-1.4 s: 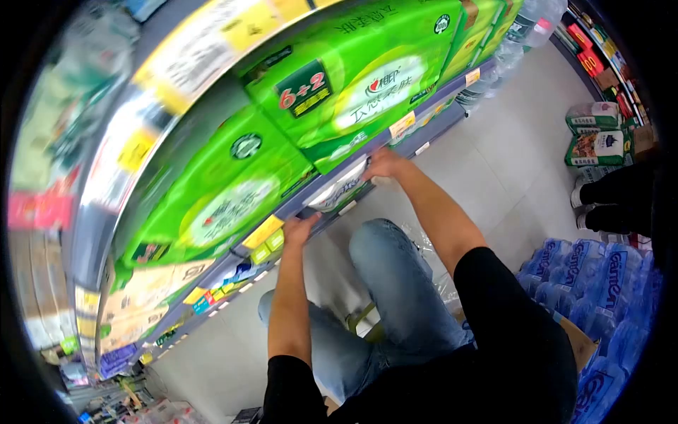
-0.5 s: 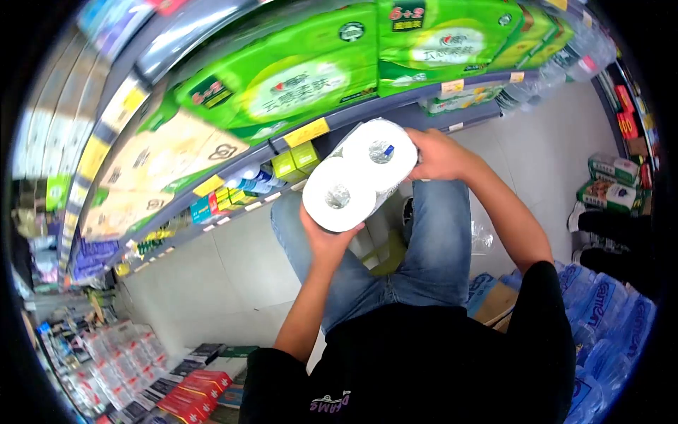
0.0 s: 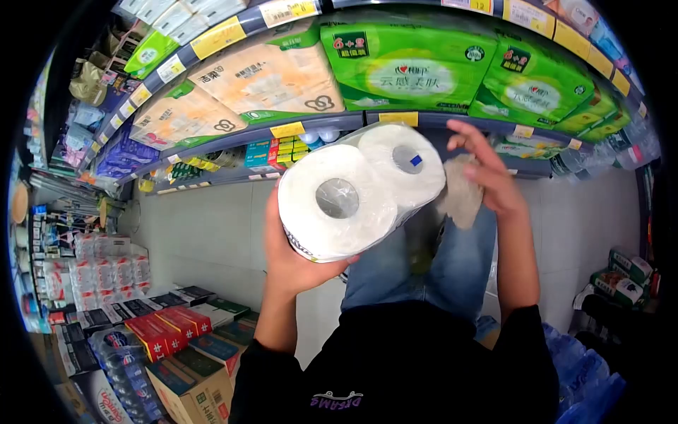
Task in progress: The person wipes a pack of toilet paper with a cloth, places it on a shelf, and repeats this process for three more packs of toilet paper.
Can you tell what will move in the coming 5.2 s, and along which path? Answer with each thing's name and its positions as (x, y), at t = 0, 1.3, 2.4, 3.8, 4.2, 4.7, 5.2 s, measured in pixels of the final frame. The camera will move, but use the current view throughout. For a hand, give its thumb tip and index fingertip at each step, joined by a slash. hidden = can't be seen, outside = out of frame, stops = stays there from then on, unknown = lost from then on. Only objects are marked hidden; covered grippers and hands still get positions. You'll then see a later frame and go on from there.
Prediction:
white two-roll paper towel pack: (360, 191) (395, 208) (388, 217) (407, 200) (380, 207) (397, 202) (400, 213)
beige cleaning cloth: (462, 191) (400, 179) (422, 188) (403, 188) (416, 235) (462, 243) (451, 250)
left hand: (358, 256)/(288, 176) (355, 256)/(349, 211) (377, 248)/(380, 196) (381, 242)/(376, 184) (378, 231)/(381, 176) (360, 244)/(323, 177) (370, 263)/(338, 194)
right hand: (465, 179)/(451, 125) (383, 218)/(371, 188) (413, 216)/(407, 194) (396, 217)/(389, 189) (423, 202)/(417, 191) (469, 187)/(461, 168) (457, 199)/(452, 184)

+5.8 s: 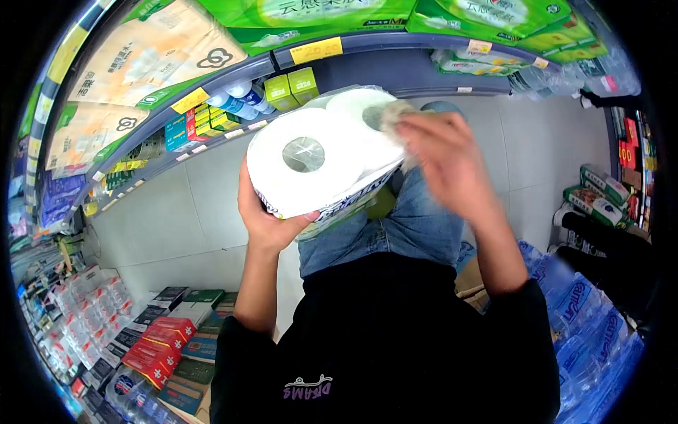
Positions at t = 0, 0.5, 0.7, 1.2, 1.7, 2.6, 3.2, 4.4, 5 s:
white two-roll paper towel pack: (326, 159) (307, 159) (298, 162) (391, 123) (386, 80) (357, 72) stops
beige cleaning cloth: (398, 125) (389, 123) (430, 144) (467, 178) (435, 115) (398, 98) (461, 233) (406, 236) (505, 212)
small green plastic stool: (381, 204) (381, 204) (381, 204) (381, 204) (381, 204) (381, 204) (381, 204) (388, 230) (371, 207)
clear plastic wrapper: (470, 207) (470, 207) (470, 207) (470, 207) (470, 207) (470, 207) (470, 207) (438, 224) (518, 200)
left hand: (320, 207)/(262, 143) (280, 194)/(239, 151) (243, 220)/(223, 171) (359, 168)/(330, 88) (356, 89)/(337, 61) (341, 74)/(319, 58) (381, 146)/(380, 134) (344, 200)/(341, 196) (393, 202)/(389, 203)
right hand: (418, 146)/(403, 131) (398, 120)/(386, 99) (440, 127)/(425, 94) (437, 165)/(437, 93) (408, 95)/(420, 59) (376, 78)/(391, 57) (488, 198)/(469, 185) (413, 229)/(411, 223) (512, 198)/(514, 200)

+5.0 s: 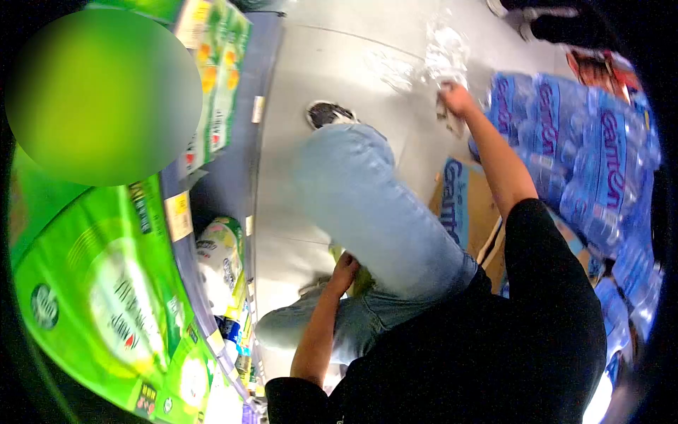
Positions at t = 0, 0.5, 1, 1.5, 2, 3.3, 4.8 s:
beige cleaning cloth: (449, 112) (449, 99) (448, 53) (244, 26) (307, 69) (293, 366) (234, 260)
green and white tulip-print toilet paper pack: (225, 90) (225, 90) (225, 90) (234, 112) (246, 138) (295, 234) (302, 242)
small green plastic stool: (353, 270) (362, 216) (363, 218) (363, 218) (363, 218) hidden hidden
left hand: (358, 260)/(358, 254) (380, 207)/(370, 211) (203, 178)/(192, 179) (215, 161)/(200, 160) (278, 214)/(234, 231) (340, 316)/(283, 342) (345, 312)/(299, 329)
right hand: (439, 92)/(442, 83) (418, 127)/(417, 121) (468, 24)/outside (203, 25)/(195, 8) (260, 81)/(235, 38) (328, 388)/(305, 392) (238, 255)/(219, 246)

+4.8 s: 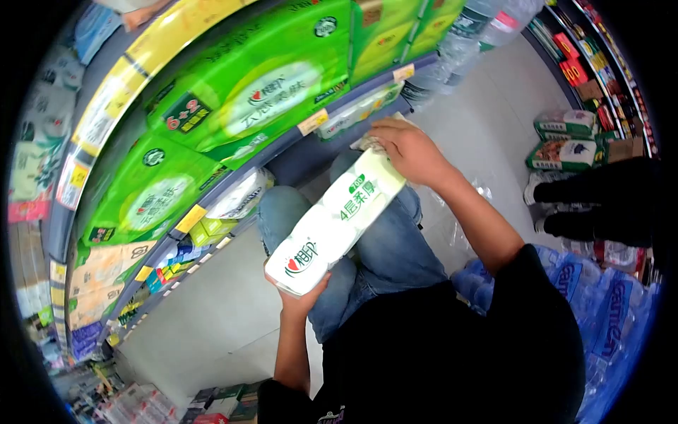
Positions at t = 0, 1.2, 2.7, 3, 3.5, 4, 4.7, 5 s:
beige cleaning cloth: (373, 141) (440, 131) (360, 177) (374, 178) (431, 160) (355, 208) (291, 275) (306, 215)
green and white tulip-print toilet paper pack: (339, 212) (334, 210) (327, 225) (325, 230) (330, 224) stops
left hand: (326, 276)/(285, 258) (290, 271)/(271, 248) (255, 264)/(274, 251) (263, 267)/(270, 259) (265, 267)/(273, 259) (266, 268)/(274, 258) (274, 272)/(276, 263) (263, 271)/(278, 266)
right hand: (385, 138)/(374, 132) (450, 110)/(436, 101) (379, 167)/(369, 154) (397, 151)/(384, 140) (467, 119)/(452, 112) (356, 194)/(356, 167) (278, 307)/(255, 296) (330, 227)/(305, 216)

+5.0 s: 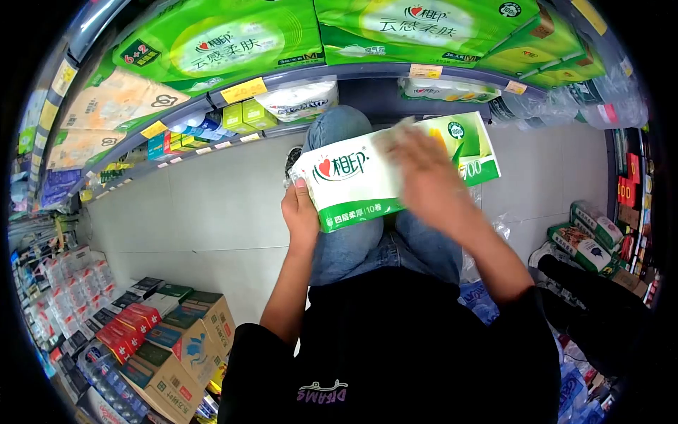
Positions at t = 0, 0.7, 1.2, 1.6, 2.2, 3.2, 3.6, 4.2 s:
beige cleaning cloth: (394, 146) (473, 134) (515, 178) (376, 150) (337, 185) (332, 174) (466, 85) (320, 200)
green and white tulip-print toilet paper pack: (394, 170) (385, 170) (398, 158) (385, 132) (366, 129) (373, 134) (369, 141) (374, 137)
left hand: (298, 180)/(313, 185) (307, 174)/(294, 149) (309, 145)/(328, 147) (295, 149)/(314, 140) (287, 166)/(308, 163) (293, 174)/(298, 156) (316, 161)/(314, 148) (313, 180)/(315, 170)
right hand: (411, 172)/(393, 146) (481, 142)/(479, 124) (532, 170)/(521, 155) (359, 187)/(343, 156) (299, 232)/(283, 204) (306, 220)/(278, 199) (473, 90)/(462, 70) (295, 254)/(271, 241)

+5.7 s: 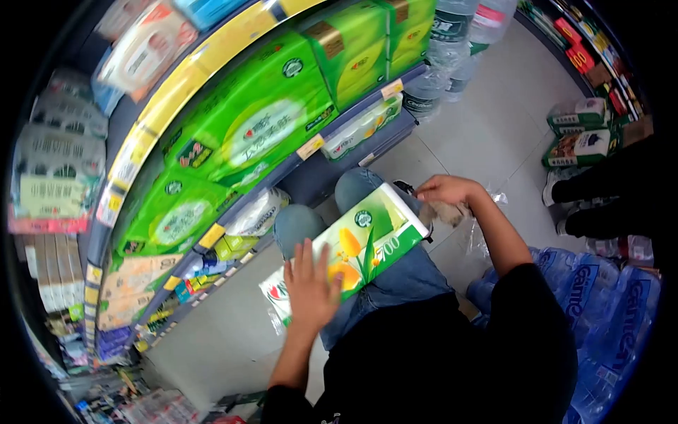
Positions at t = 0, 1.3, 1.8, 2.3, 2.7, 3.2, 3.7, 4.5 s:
beige cleaning cloth: (443, 213) hidden (449, 150) (560, 190) (480, 190) (327, 198) (360, 165) (298, 199)
green and white tulip-print toilet paper pack: (347, 254) (363, 243) stops
green and white tulip-print toilet paper pack: (362, 126) hidden (398, 119) (496, 118) (304, 230) (241, 313) (225, 329) (260, 298)
left hand: (337, 275)/(321, 247) (329, 162)/(319, 165) (358, 168)/(349, 148) (421, 164)/(407, 104) (300, 287)/(224, 227) (296, 324)/(248, 291) (295, 324)/(246, 295) (304, 326)/(251, 298)
right hand: (420, 199)/(415, 198) (387, 94)/(389, 85) (436, 139)/(443, 111) (549, 166)/(564, 124) (453, 171)/(450, 103) (325, 187)/(305, 155) (348, 152)/(336, 126) (321, 207)/(297, 198)

